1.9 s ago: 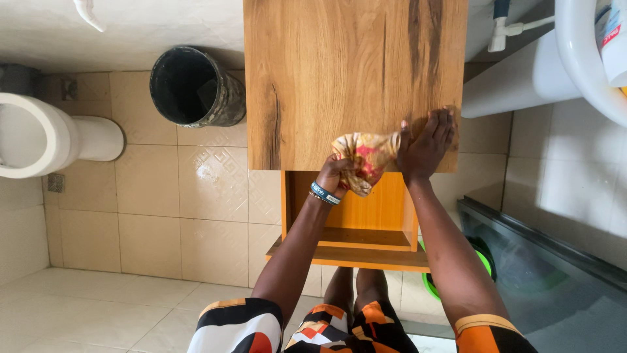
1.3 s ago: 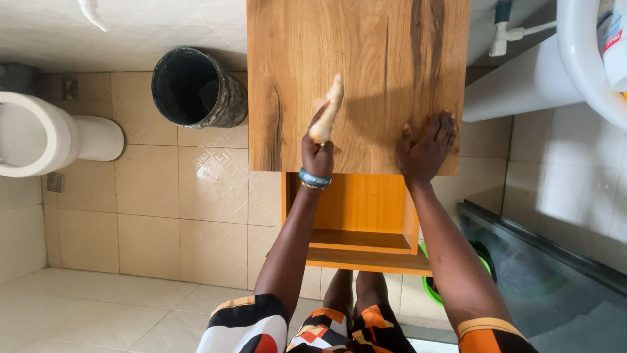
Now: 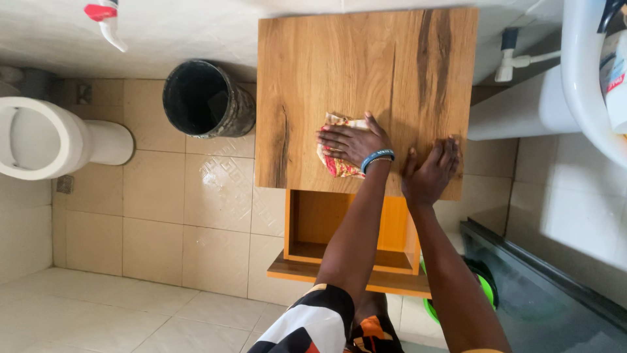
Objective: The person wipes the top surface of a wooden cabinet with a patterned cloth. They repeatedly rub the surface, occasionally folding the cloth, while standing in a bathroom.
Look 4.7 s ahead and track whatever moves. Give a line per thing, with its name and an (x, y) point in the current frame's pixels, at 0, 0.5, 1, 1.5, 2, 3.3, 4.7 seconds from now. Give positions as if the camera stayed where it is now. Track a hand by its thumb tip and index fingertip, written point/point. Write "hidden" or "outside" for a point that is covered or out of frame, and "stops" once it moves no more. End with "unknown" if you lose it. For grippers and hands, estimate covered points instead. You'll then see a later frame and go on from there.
red and yellow patterned cloth: (341, 145) (345, 131) (350, 117) (356, 114) (348, 120) (353, 106) (364, 111)
left hand: (365, 110)/(322, 128) (382, 109)/(338, 102) (393, 139)/(376, 94) (375, 122)/(339, 108) (364, 91)/(326, 110) (371, 91)/(337, 85) (388, 116)/(382, 87)

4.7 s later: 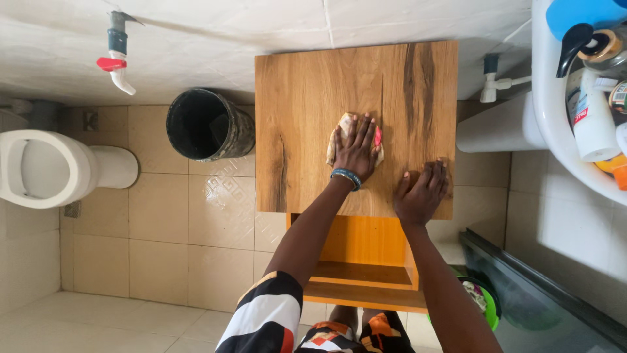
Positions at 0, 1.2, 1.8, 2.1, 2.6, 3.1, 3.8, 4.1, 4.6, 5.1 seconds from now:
red and yellow patterned cloth: (355, 141) (361, 167) (343, 189) (341, 190) (327, 182) (320, 163) (297, 149) (278, 157) (215, 165) (256, 166)
left hand: (378, 146)/(371, 119) (380, 185)/(381, 163) (364, 190)/(354, 161) (370, 190)/(347, 169) (349, 184)/(341, 158) (348, 159)/(337, 134) (315, 147)/(301, 124) (293, 158)/(277, 137) (221, 171)/(221, 172) (247, 178)/(254, 166)

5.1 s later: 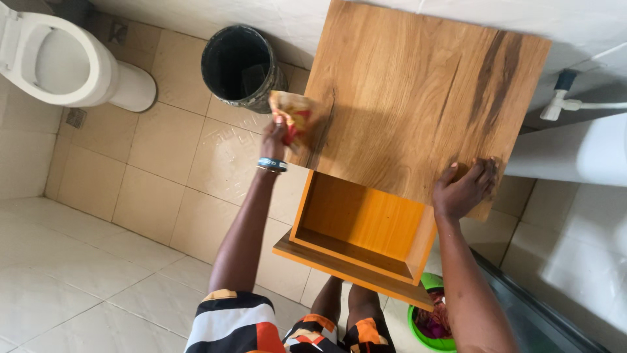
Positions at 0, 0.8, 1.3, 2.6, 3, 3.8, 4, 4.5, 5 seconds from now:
red and yellow patterned cloth: (294, 116) (357, 155) (352, 187) (242, 187) (255, 235) (260, 254) (266, 256) (290, 257) (296, 251)
left hand: (282, 125)/(291, 116) (318, 162)/(346, 131) (318, 203)/(344, 166) (231, 216)/(249, 201) (221, 233)/(255, 225) (235, 231)/(270, 207) (240, 232)/(281, 210) (269, 216)/(308, 200) (277, 212)/(319, 198)
right hand: (456, 164)/(478, 159) (459, 169)/(478, 164) (348, 221)/(358, 213) (238, 217)/(238, 209) (225, 297)/(218, 285) (232, 309)/(231, 294) (231, 315)/(229, 301) (236, 325)/(236, 311) (261, 310)/(265, 297)

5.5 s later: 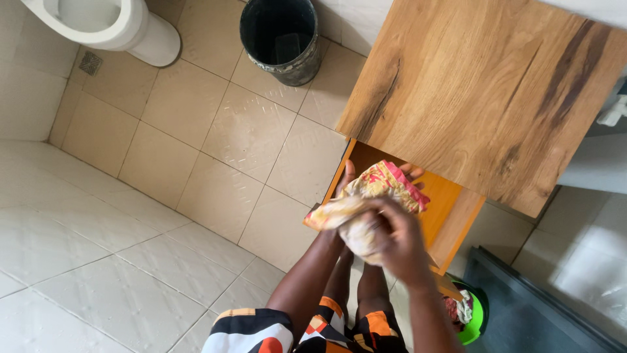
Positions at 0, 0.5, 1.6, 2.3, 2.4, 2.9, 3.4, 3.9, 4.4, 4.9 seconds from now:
red and yellow patterned cloth: (370, 204) (378, 206) (384, 192) (396, 192) (390, 188) (386, 188) (424, 171) (427, 166) (427, 168) (428, 160)
left hand: (343, 159)/(407, 165) (354, 165)/(397, 178) (369, 173)/(393, 167) (378, 176)/(388, 174) (373, 173)/(386, 171) (370, 171)/(378, 166) (388, 180)/(403, 173) (410, 192)/(383, 178) (394, 176)/(387, 175) (424, 181)/(425, 168)
right hand: (365, 213)/(361, 205) (405, 183)/(405, 177) (421, 197)/(415, 186) (430, 197)/(432, 179) (429, 200)/(435, 178) (413, 200)/(413, 199) (425, 194)/(430, 160) (453, 183)/(438, 160) (444, 179)/(439, 159) (462, 175)/(433, 158)

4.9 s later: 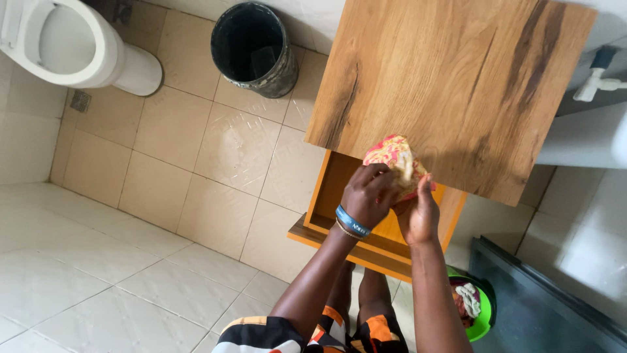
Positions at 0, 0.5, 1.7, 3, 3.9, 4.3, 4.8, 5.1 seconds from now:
red and yellow patterned cloth: (397, 165) (397, 165) (392, 118) (410, 111) (425, 87) (432, 88) (445, 70) (448, 90)
left hand: (394, 187)/(392, 174) (382, 170)/(378, 167) (413, 134)/(402, 110) (431, 128)/(418, 95) (445, 98)/(430, 72) (446, 106)/(440, 80) (458, 90)/(457, 60) (455, 110)/(455, 97)
right hand: (431, 176)/(404, 161) (411, 181)/(396, 183) (489, 122)/(524, 116) stops

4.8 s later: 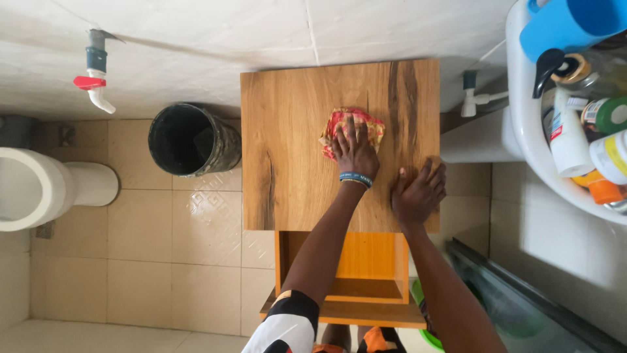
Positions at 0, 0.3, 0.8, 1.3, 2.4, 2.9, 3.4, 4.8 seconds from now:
red and yellow patterned cloth: (353, 133) (362, 148) (370, 134) (366, 152) (374, 122) (385, 80) (396, 79) (410, 115)
left hand: (370, 147)/(360, 122) (373, 165)/(370, 153) (375, 142)/(375, 138) (375, 161)/(371, 155) (387, 126)/(384, 123) (391, 84)/(391, 77) (405, 80)/(405, 73) (421, 129)/(433, 114)

